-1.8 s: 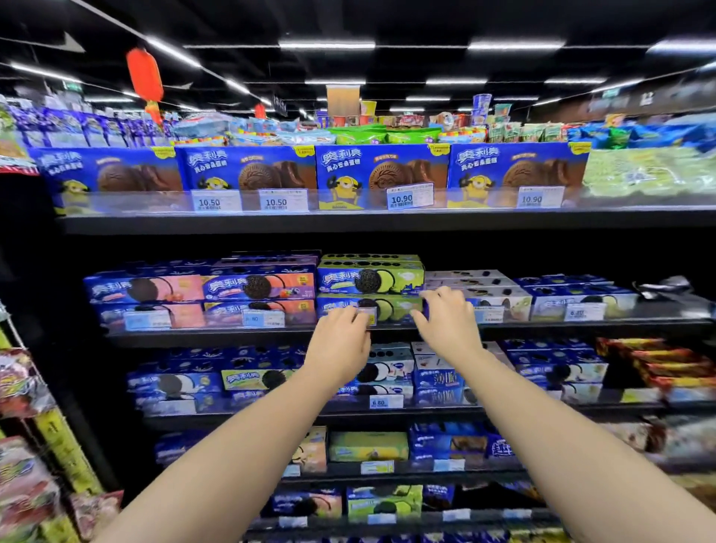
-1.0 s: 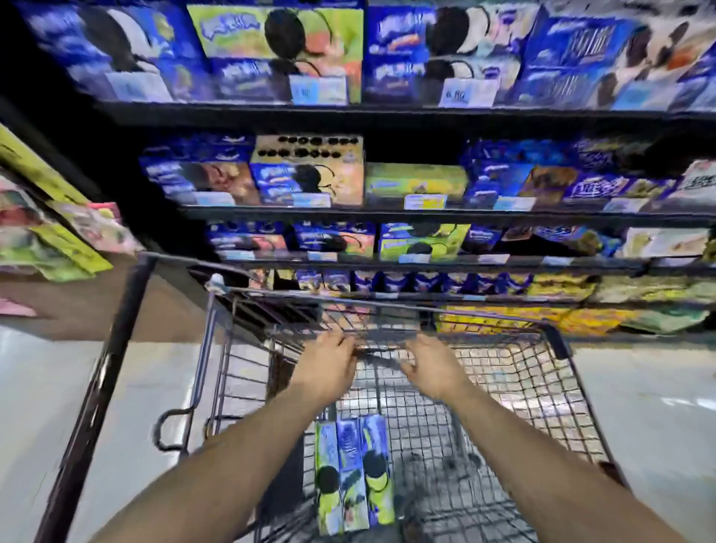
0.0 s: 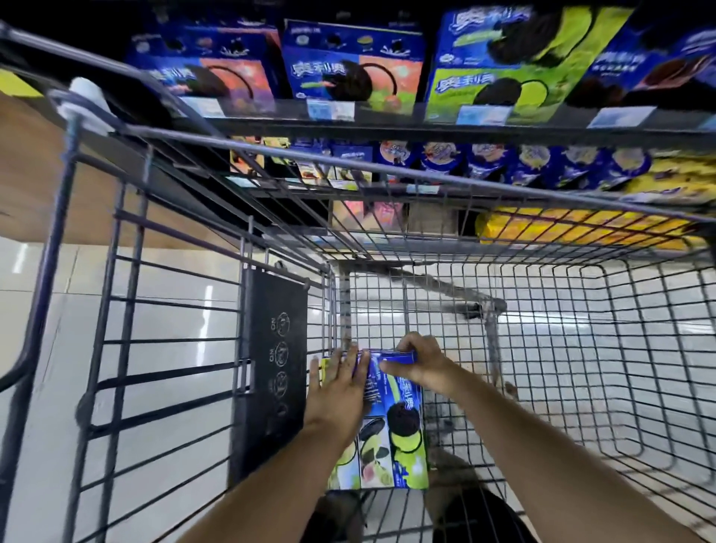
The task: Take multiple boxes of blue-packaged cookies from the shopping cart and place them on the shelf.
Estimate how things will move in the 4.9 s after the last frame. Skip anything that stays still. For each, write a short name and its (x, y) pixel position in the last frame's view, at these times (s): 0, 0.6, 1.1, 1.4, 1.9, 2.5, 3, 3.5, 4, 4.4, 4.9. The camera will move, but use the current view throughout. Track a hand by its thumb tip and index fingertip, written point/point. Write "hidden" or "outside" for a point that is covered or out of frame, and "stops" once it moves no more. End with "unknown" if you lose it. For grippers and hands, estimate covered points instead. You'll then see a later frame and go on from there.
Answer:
blue and lime-green Oreo boxes: (403, 423) (456, 383) hidden hidden hidden hidden hidden hidden hidden hidden hidden
left hand: (363, 398)/(361, 346) (408, 280)/(389, 265) unknown
right hand: (377, 366)/(394, 355) (425, 380)/(454, 299) unknown

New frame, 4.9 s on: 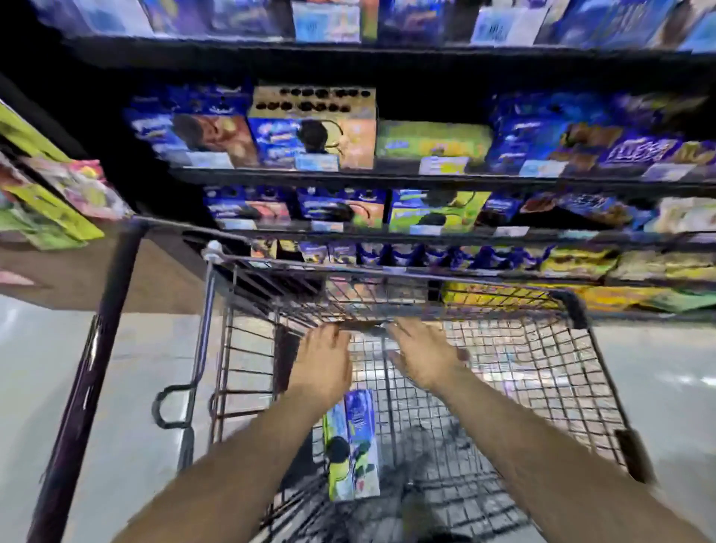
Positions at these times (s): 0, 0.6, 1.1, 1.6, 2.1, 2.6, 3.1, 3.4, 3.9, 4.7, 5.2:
blue and white Oreo Thins boxes: (362, 443) (362, 443) (360, 447) (402, 414) (635, 192) outside hidden hidden outside outside outside
left hand: (345, 357)/(343, 335) (342, 401)/(341, 402) (337, 418)/(333, 400) (369, 346)/(361, 336) (566, 78)/(517, 101) outside unknown
right hand: (391, 350)/(389, 324) (349, 414)/(354, 387) (353, 444)/(370, 401) (385, 415)/(385, 385) (636, 192)/(570, 221) outside unknown

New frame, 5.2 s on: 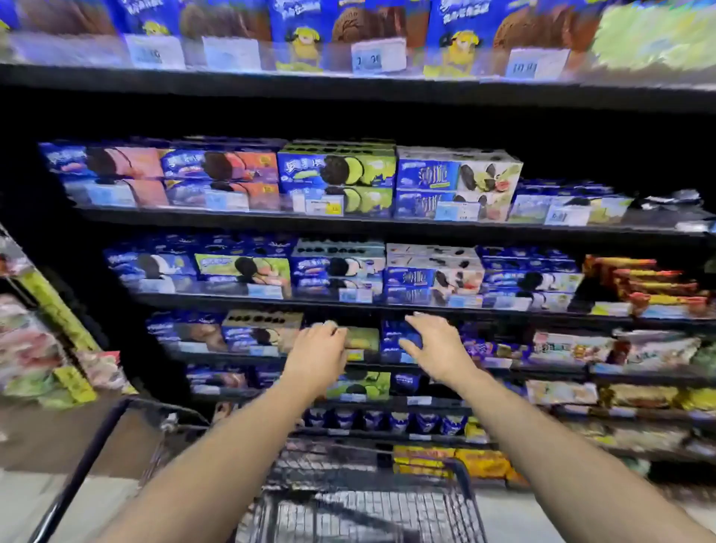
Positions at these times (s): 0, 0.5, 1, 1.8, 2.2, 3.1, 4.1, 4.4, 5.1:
blue and pale-green Oreo boxes: outside outside outside outside outside (389, 418) (654, 214) (664, 185) (615, 168)
left hand: (346, 348)/(343, 335) outside outside outside outside (360, 361)/(350, 365) (585, 218)/(554, 193) (607, 192)/(581, 155) (563, 170)/(541, 170)
right hand: (400, 339)/(408, 316) outside/(298, 517) outside outside outside (411, 428)/(405, 425) (694, 241)/(667, 201) (698, 207)/(700, 164) (643, 177)/(626, 155)

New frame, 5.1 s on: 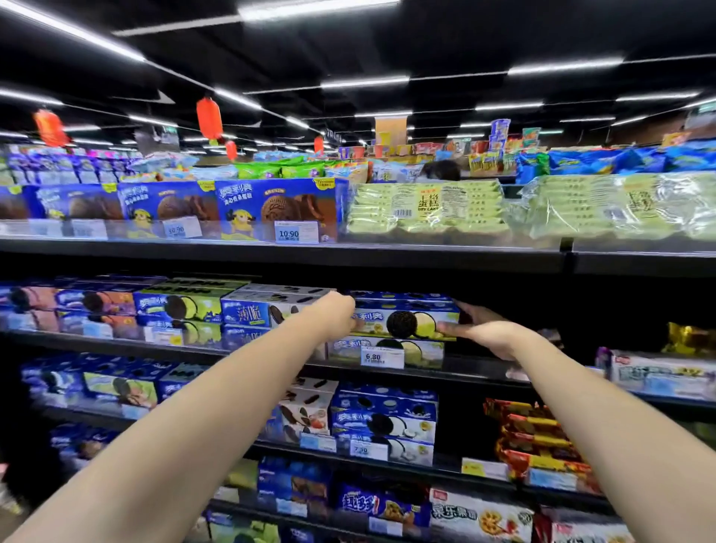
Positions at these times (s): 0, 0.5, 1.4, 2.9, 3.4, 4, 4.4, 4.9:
left hand: (358, 319)/(342, 317) (405, 346)/(405, 295) (392, 334)/(391, 300) (247, 350)/(246, 319) (195, 347)/(197, 322) (139, 341)/(148, 315) (109, 337)/(115, 310) (79, 331)/(82, 306)
right hand: (435, 327)/(448, 300) (443, 284)/(420, 307) (440, 284)/(435, 307) (253, 311)/(281, 290) (189, 312)/(220, 290) (168, 307)/(206, 283) (111, 305)/(144, 281) (105, 302)/(146, 298)

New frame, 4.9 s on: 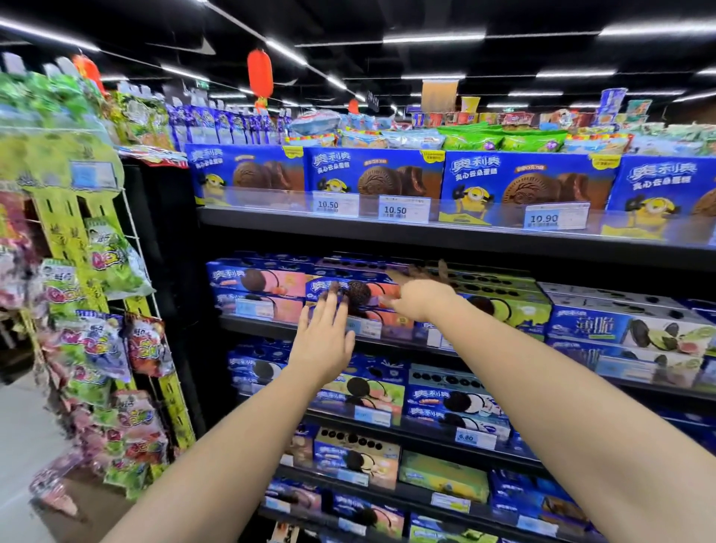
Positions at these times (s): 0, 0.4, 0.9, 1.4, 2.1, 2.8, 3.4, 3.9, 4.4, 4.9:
left hand: (350, 328)/(340, 297) (340, 340)/(333, 302) (286, 373)/(276, 339) (234, 358)/(232, 332) (248, 310)/(244, 279) (241, 321)/(237, 290) (237, 387)/(241, 357) (309, 410)/(312, 381) (334, 399)/(336, 371) (393, 429)/(396, 394)
right hand: (380, 295)/(401, 290) (376, 298)/(384, 269) (333, 335)/(332, 296) (285, 334)/(297, 300) (262, 288)/(282, 248) (263, 293)/(278, 257) (246, 389)/(250, 364) (333, 396)/(361, 362) (352, 398)/(364, 355) (432, 426)/(448, 384)

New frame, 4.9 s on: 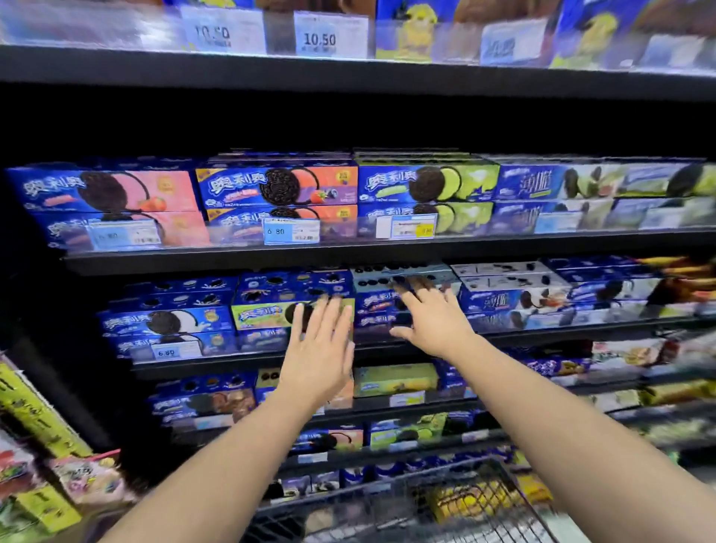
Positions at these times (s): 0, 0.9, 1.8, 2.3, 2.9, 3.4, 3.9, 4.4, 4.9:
left hand: (351, 341)/(346, 305) (385, 350)/(376, 319) (394, 362)/(379, 324) (468, 359)/(453, 316) (522, 350)/(504, 315) (518, 341)/(497, 310) (469, 316)/(459, 293) (451, 322)/(448, 288) (449, 326)/(445, 290)
right hand: (389, 328)/(397, 283) (389, 316)/(384, 270) (389, 311)/(388, 270) (491, 340)/(486, 301) (555, 342)/(540, 310) (552, 340)/(534, 314) (488, 315)/(470, 277) (478, 310)/(464, 278) (470, 304)/(458, 273)

